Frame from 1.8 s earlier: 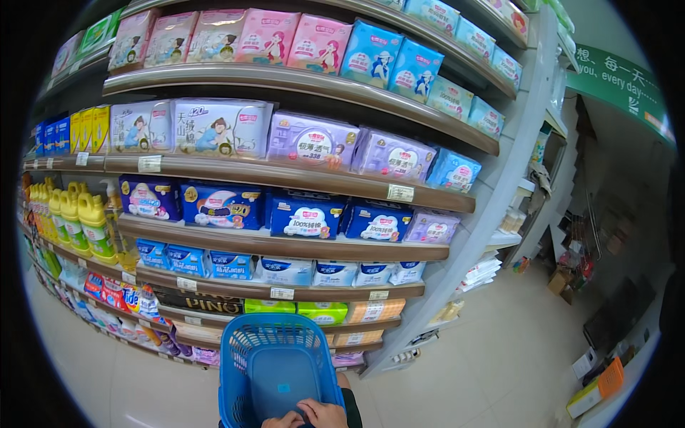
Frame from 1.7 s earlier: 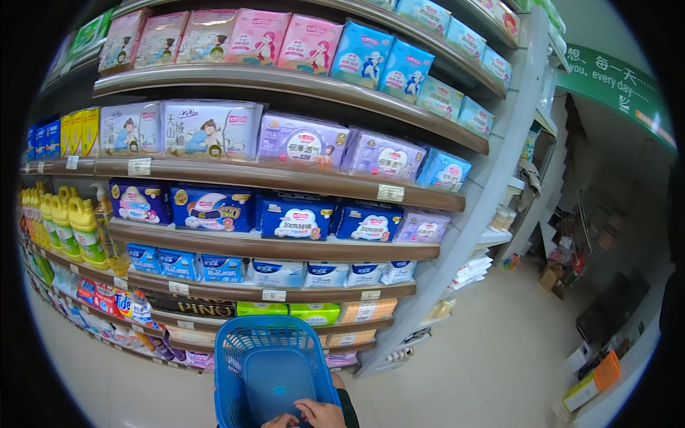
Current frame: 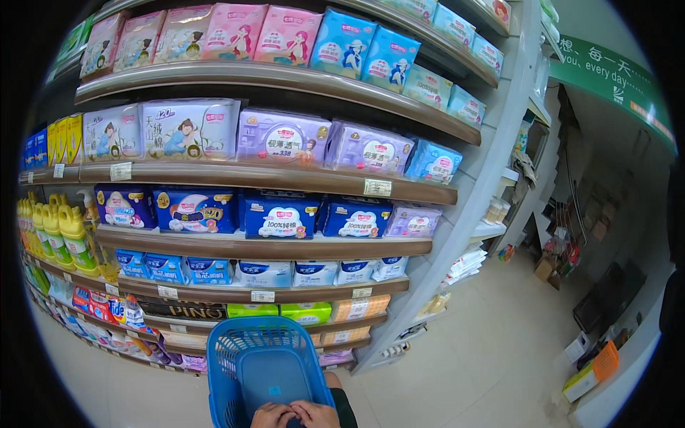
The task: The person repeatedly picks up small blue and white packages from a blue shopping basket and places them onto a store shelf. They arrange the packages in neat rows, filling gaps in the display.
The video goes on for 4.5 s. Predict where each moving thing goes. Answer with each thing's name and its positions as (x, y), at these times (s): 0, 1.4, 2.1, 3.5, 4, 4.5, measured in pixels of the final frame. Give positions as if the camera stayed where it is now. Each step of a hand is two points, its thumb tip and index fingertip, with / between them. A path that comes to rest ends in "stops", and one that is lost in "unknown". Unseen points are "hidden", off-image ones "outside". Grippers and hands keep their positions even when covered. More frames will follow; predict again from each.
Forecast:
dark blue cotton pad package: (355, 218) (355, 218) (355, 218) (320, 336) (307, 352) (306, 353)
left hand: (290, 415)/(291, 414) (260, 291)/(253, 268) (341, 255)/(327, 217) (296, 355)/(275, 326) (289, 370)/(263, 335) (290, 369)/(261, 337)
right hand: (297, 408)/(295, 405) (313, 281)/(306, 279) (358, 234)/(386, 217) (334, 363)/(357, 335) (313, 376)/(342, 344) (313, 375)/(341, 342)

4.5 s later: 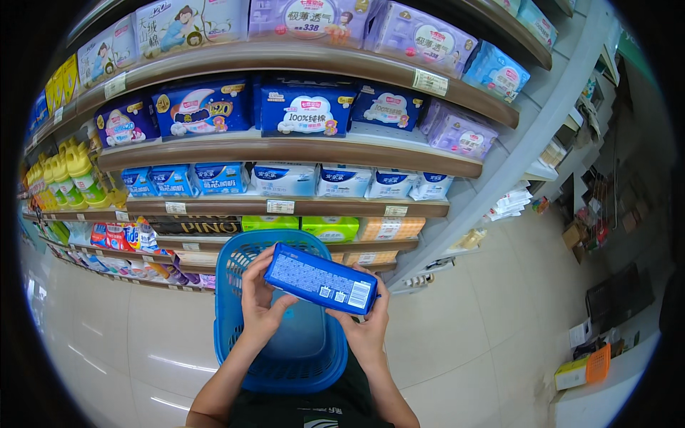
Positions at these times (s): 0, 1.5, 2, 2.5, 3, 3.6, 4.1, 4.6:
dark blue cotton pad package: (321, 280) (406, 118) (397, 122) (392, 118) stops
white price tag: (430, 82) (430, 82) (430, 82) (430, 82) (433, 85) (428, 85) (431, 73) (391, 117)
left hand: (301, 298)/(270, 258) (366, 147)/(358, 110) (371, 160)/(365, 117) (407, 96)/(417, 67) (398, 89)/(414, 66) (400, 88)/(414, 66) (401, 86)/(418, 66) (381, 120)/(378, 112)
right hand: (327, 307)/(365, 271) (425, 142)/(454, 129) (412, 135)/(439, 120) (432, 96)/(442, 71) (430, 93)/(438, 73) (438, 74)/(436, 72) (434, 76)/(436, 74) (407, 113)/(410, 110)

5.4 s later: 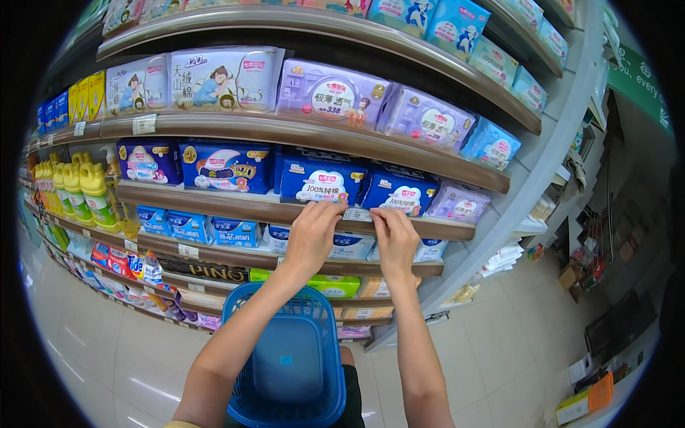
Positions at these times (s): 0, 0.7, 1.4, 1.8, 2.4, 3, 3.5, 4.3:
white price tag: (358, 215) (347, 216) (334, 221) (333, 221) stops
small light blue pad pack: (153, 220) (153, 220) (153, 220) (153, 220) (153, 220) (155, 221) (148, 227) (268, 322)
left hand: (337, 217)/(343, 206) (330, 222)/(338, 205) (318, 226)/(322, 214) (320, 235)/(324, 218) (237, 279)/(236, 277) (156, 219)/(140, 209) (144, 237)/(136, 233) (259, 337)/(247, 315)
right hand: (378, 215)/(377, 211) (363, 220)/(364, 214) (352, 223)/(347, 215) (349, 234)/(341, 222) (252, 288)/(255, 292) (164, 241)/(171, 214) (159, 261)/(174, 225) (274, 335)/(291, 314)

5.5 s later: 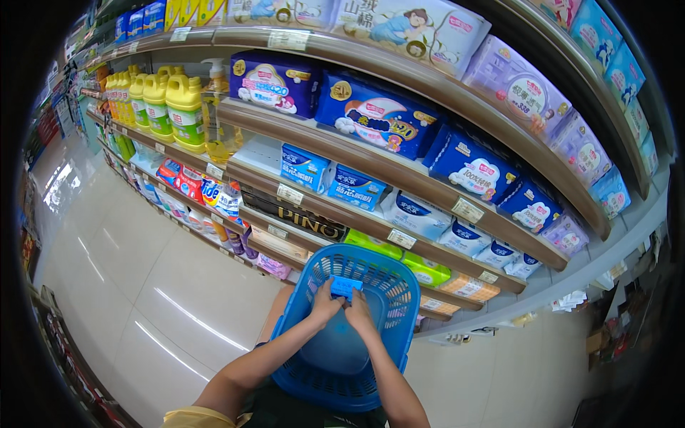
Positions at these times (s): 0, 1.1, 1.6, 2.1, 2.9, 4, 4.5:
small light blue pad pack: (304, 168) (300, 169) (293, 167) (298, 227) (339, 299) (332, 303) (333, 313)
left hand: (340, 297)/(331, 277) (281, 181)/(276, 151) (281, 190)/(271, 159) (290, 255)/(264, 226) (332, 314)/(317, 286) (330, 312)/(323, 298) (338, 306)/(335, 289)
right hand: (342, 301)/(354, 288) (306, 199)/(327, 168) (302, 209)/(329, 174) (301, 259)/(329, 244) (336, 316)/(362, 300) (330, 322)/(347, 308) (342, 311)/(343, 312)

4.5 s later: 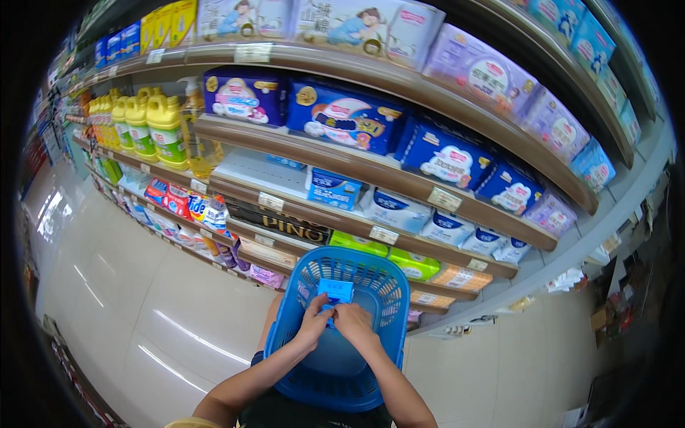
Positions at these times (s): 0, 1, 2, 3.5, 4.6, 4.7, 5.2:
small light blue pad pack: (334, 189) (335, 190) (332, 217) (361, 305) (360, 315) stops
left hand: (332, 308)/(327, 292) (323, 206)/(305, 171) (321, 244)/(301, 208) (347, 318)/(344, 300) (350, 305)/(353, 298) (341, 288)/(344, 288) (285, 201)/(286, 199)
right hand: (336, 313)/(337, 314) (329, 213)/(365, 186) (329, 245)/(364, 220) (367, 314)/(372, 295) (357, 316)/(358, 308) (351, 305)/(351, 305) (305, 213)/(302, 213)

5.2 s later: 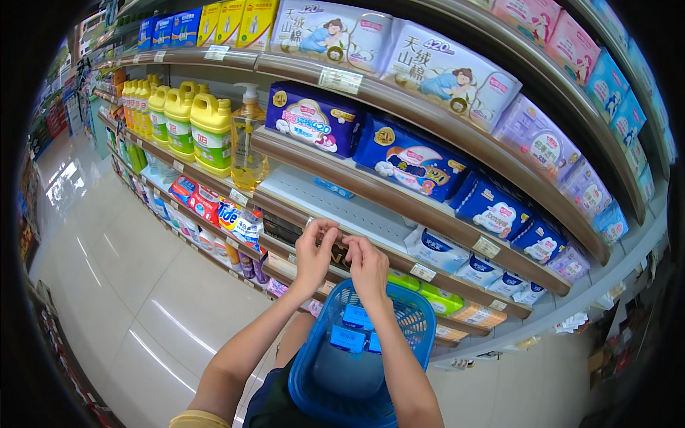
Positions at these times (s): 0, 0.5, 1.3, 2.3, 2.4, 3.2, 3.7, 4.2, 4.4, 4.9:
small light blue pad pack: (334, 188) (345, 198) (336, 197) (386, 316) (382, 315) (360, 311) (361, 315) (381, 325) stops
left hand: (334, 229)/(335, 227) (336, 182)/(324, 163) (330, 213)/(311, 186) (367, 328)/(367, 304) (366, 328)/(365, 304) (351, 325)/(354, 307) (350, 328)/(352, 309) (410, 269)/(408, 239) (420, 256)/(410, 219) (412, 262)/(411, 234)
right hand: (353, 244)/(349, 243) (345, 205)/(359, 190) (349, 220)/(369, 198) (386, 330)/(407, 307) (383, 330)/(404, 307) (353, 328)/(371, 304) (359, 331)/(373, 309) (445, 282)/(462, 265) (436, 274)/(465, 259) (432, 280)/(461, 262)

